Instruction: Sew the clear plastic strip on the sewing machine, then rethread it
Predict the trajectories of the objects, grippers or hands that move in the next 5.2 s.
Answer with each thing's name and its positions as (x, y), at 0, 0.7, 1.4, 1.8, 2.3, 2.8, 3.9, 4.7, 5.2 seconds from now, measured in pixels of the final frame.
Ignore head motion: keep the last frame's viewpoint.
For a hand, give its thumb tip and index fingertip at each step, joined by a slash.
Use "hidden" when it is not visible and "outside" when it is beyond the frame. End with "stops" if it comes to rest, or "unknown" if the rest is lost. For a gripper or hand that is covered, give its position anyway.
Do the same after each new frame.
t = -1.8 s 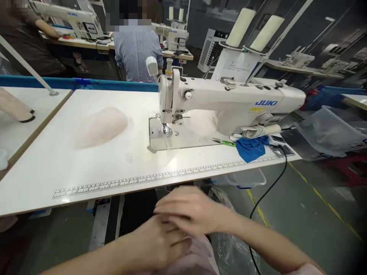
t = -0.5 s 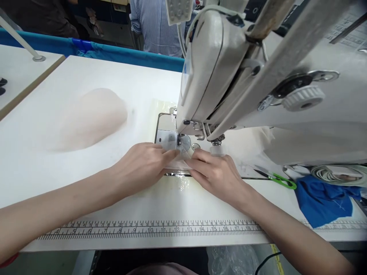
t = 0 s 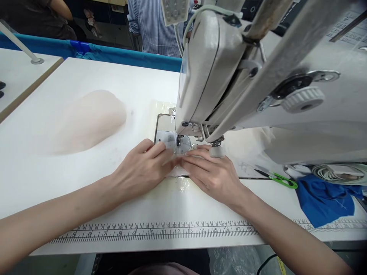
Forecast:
translucent sheer strip piece: (178, 162) (179, 159) (179, 160) (179, 159) (178, 168) (186, 149) (180, 167) (179, 177) (179, 164)
left hand: (171, 161)/(178, 157) (171, 168)/(183, 156) (170, 168)/(183, 156) (170, 164)/(182, 152) (156, 161)/(162, 171) (181, 151)/(172, 156) (158, 161)/(178, 149) (175, 173)/(179, 170) (167, 176)/(183, 167)
right hand: (189, 164)/(182, 164) (191, 163)/(184, 164) (191, 164)/(184, 163) (190, 162)/(183, 161) (191, 165)/(184, 167) (194, 150)/(192, 157) (195, 166)/(188, 171) (188, 171)/(184, 173) (190, 173)/(182, 174)

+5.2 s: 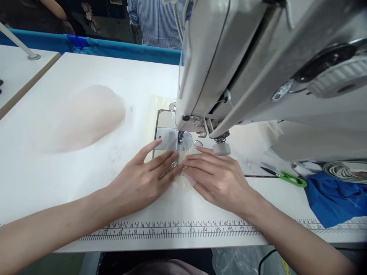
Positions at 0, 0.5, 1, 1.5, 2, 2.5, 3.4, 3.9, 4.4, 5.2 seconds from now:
translucent sheer strip piece: (180, 162) (181, 159) (181, 157) (180, 158) (180, 156) (179, 153) (180, 148) (180, 148) (179, 145) (180, 144)
left hand: (168, 175)/(185, 165) (169, 165)/(186, 156) (167, 157)/(183, 151) (168, 161)/(183, 150) (173, 170)/(183, 156) (172, 160)/(183, 148) (169, 161)/(181, 150) (170, 156)/(180, 146) stops
right hand: (192, 172)/(184, 172) (192, 163)/(185, 165) (190, 158)/(185, 159) (189, 157)/(185, 158) (189, 163)/(187, 167) (189, 155)/(185, 157) (187, 160)/(184, 152) (188, 158)/(183, 148) (188, 155)/(183, 147) (188, 155)/(184, 145)

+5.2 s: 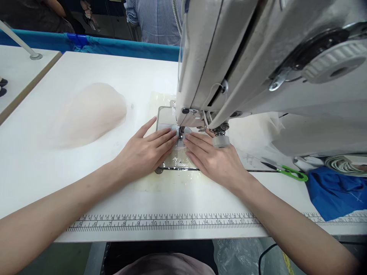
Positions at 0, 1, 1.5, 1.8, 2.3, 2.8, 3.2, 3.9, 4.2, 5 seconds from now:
translucent sheer strip piece: (181, 140) (172, 136) (169, 128) (174, 133) (174, 138) (177, 147) (182, 148) (182, 148) (182, 148) (179, 144)
left hand: (172, 149)/(182, 139) (166, 150)/(171, 133) (173, 160)/(170, 131) (171, 157)/(169, 128) (171, 152)/(172, 129) (169, 151)/(173, 147) (173, 151)/(183, 145) (181, 163)/(183, 145) (183, 162)/(182, 145) (181, 184)/(182, 155)

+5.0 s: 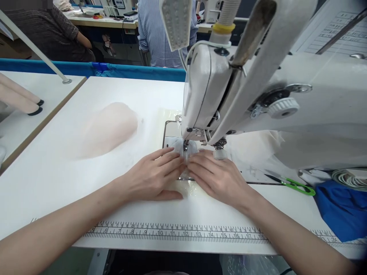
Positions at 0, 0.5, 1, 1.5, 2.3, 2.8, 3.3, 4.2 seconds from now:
translucent sheer strip piece: (183, 155) (183, 156) (185, 158) (184, 154) (184, 154) (184, 152) (182, 149) (183, 144)
left hand: (186, 193)/(187, 166) (180, 172)/(187, 161) (181, 171)/(187, 162) (180, 173)/(188, 162) (179, 170)/(188, 161) (181, 173)/(187, 162) (181, 172)/(183, 157) (181, 161)/(183, 146)
right hand: (192, 170)/(188, 166) (193, 172)/(187, 173) (194, 173)/(189, 176) (195, 172)/(190, 176) (194, 168)/(188, 168) (196, 166)/(189, 164) (198, 164)/(188, 160) (201, 157)/(191, 150)

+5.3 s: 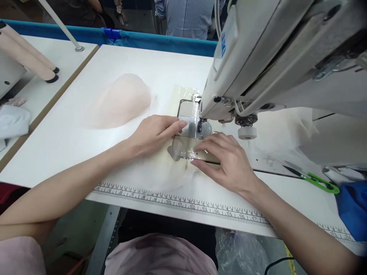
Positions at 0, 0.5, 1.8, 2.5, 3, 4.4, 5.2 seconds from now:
translucent sheer strip piece: (186, 145) (193, 150) (195, 146) (196, 149) (194, 151) (199, 146) (200, 143)
left hand: (186, 121)/(178, 137) (194, 145)/(186, 144) (199, 146)/(197, 148) (194, 143)/(199, 145) (196, 147)/(192, 151) (193, 148)/(206, 141) (194, 143)/(207, 136)
right hand: (191, 159)/(197, 152) (192, 156)/(196, 158) (201, 148)/(204, 145) (204, 148)/(203, 147) (206, 150)/(202, 150) (214, 145)/(200, 138) (215, 145)/(206, 141)

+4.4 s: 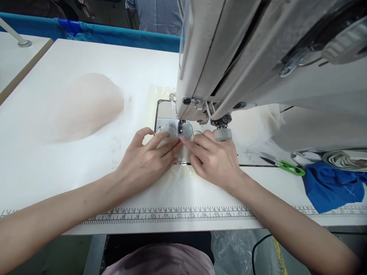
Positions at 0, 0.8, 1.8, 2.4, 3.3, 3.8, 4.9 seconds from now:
translucent sheer strip piece: (180, 150) (181, 146) (177, 141) (179, 139) (177, 142) (176, 136) (177, 130)
left hand: (173, 152)/(187, 144) (174, 147)/(187, 137) (180, 167)/(178, 151) (182, 141)/(178, 148) (171, 157)/(185, 148) (170, 150)/(183, 141) (169, 144)/(182, 136)
right hand: (195, 147)/(181, 140) (196, 147)/(188, 142) (194, 145)/(183, 144) (189, 134)/(190, 139) (195, 148)/(187, 152) (192, 144)/(184, 143) (187, 144)/(185, 136)

